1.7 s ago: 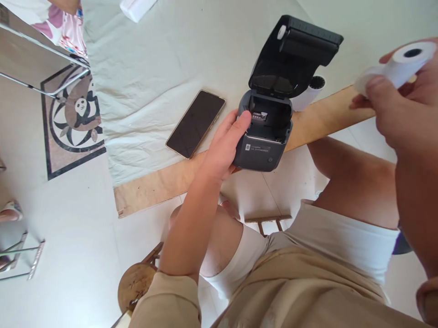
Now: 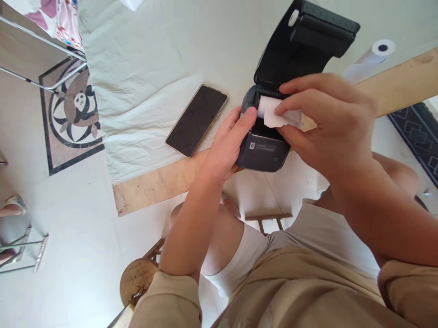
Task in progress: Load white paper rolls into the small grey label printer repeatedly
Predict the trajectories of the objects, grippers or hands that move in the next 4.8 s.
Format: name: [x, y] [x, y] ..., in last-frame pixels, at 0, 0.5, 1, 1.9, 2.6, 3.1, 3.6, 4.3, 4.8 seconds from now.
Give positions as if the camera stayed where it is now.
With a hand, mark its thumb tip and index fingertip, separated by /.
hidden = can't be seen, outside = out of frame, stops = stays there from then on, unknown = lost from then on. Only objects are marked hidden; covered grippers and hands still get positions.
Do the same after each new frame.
small grey label printer: [267, 130] [268, 131] [270, 129] [271, 127] [274, 125] [274, 127] [275, 127] [274, 129] [270, 134]
white paper roll with wide black core: [278, 111] [276, 122] [273, 132] [270, 152] [272, 151] [273, 153] [273, 153] [277, 122] [275, 126]
left hand: [264, 107]/[260, 118] [264, 106]/[261, 119] [272, 129]/[258, 103] [267, 115]/[262, 111] [268, 114]/[265, 109] [264, 116]/[266, 109] [248, 107]/[264, 113] [259, 105]/[264, 114] [258, 107]/[264, 113]
right hand: [288, 120]/[277, 117] [285, 129]/[279, 131] unknown

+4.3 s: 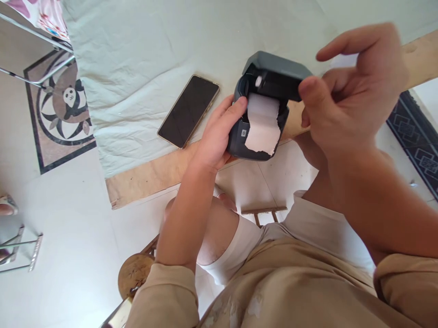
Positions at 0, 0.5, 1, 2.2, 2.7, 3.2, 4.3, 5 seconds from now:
white paper roll with narrow core: [353, 48] [353, 48] [353, 48] [353, 48] [352, 45] hidden [262, 123] [259, 144]
white paper roll with wide black core: [264, 110] [262, 113] [361, 50] [309, 69] stops
left hand: [246, 93]/[251, 102] [245, 94]/[250, 101] [250, 94]/[254, 102] [253, 93]/[253, 103] [252, 94]/[253, 104] [251, 95]/[253, 103] [263, 130]/[256, 90] [264, 112]/[255, 94]
right hand: [298, 94]/[307, 72] [261, 115]/[258, 97] [335, 81]/[349, 48] unknown

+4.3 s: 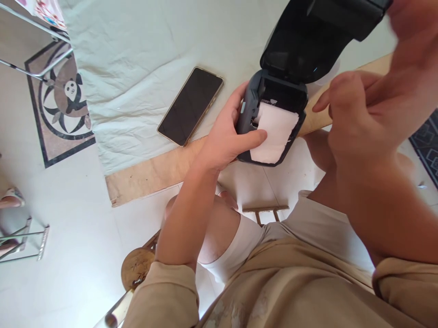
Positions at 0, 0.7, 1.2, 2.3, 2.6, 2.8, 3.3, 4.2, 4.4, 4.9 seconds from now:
small grey label printer: [272, 118] [275, 115] [272, 116] [269, 118] [270, 120] [269, 124] [268, 121] [264, 110] stops
white paper roll with narrow core: [276, 122] [271, 145] [271, 146] [273, 123] [276, 121] [279, 121] [415, 72] [391, 26] stops
white paper roll with wide black core: [329, 59] [329, 59] [329, 59] [329, 59] [329, 59] [329, 59] [329, 59] [318, 66] [338, 58] [343, 117]
left hand: [273, 128]/[266, 83] [274, 108]/[263, 87] [271, 104]/[266, 89] [244, 88]/[265, 99] [260, 97]/[267, 95] [263, 102]/[270, 99] [258, 95]/[263, 99] [248, 87]/[255, 90] stops

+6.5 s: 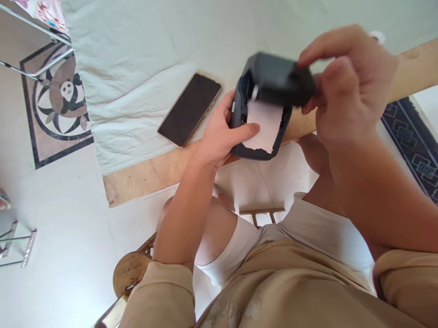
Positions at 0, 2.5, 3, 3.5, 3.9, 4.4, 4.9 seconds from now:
small grey label printer: [263, 116] hidden hidden [238, 114] [265, 115] stops
white paper roll with wide black core: [265, 119] hidden hidden [230, 120] [257, 128] [271, 136] [267, 139]

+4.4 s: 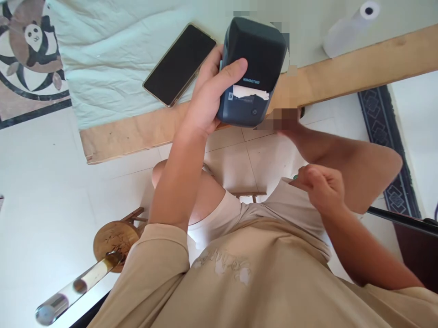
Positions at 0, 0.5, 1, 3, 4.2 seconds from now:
small grey label printer: [250, 72] [248, 72] [247, 63] [242, 72] [243, 72]
white paper roll with wide black core: [250, 93] [249, 96] [248, 83] [241, 96] outside
left hand: [246, 58]/[244, 57] [240, 61]/[239, 47] [242, 55]/[235, 47] [210, 43]/[231, 57] [228, 50]/[235, 58]

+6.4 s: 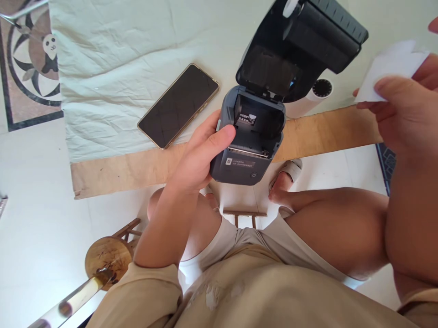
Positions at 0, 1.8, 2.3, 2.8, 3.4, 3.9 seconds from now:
white paper roll with narrow core: [391, 73] [365, 85] [337, 101] [292, 127] [262, 124] [248, 147]
left hand: [232, 114]/[247, 119] [233, 116]/[246, 120] [235, 115]/[246, 121] [235, 119]/[245, 119] [234, 124]/[244, 127] [239, 138]/[240, 110]
right hand: [363, 92]/[417, 31] [349, 106]/[358, 72] unknown

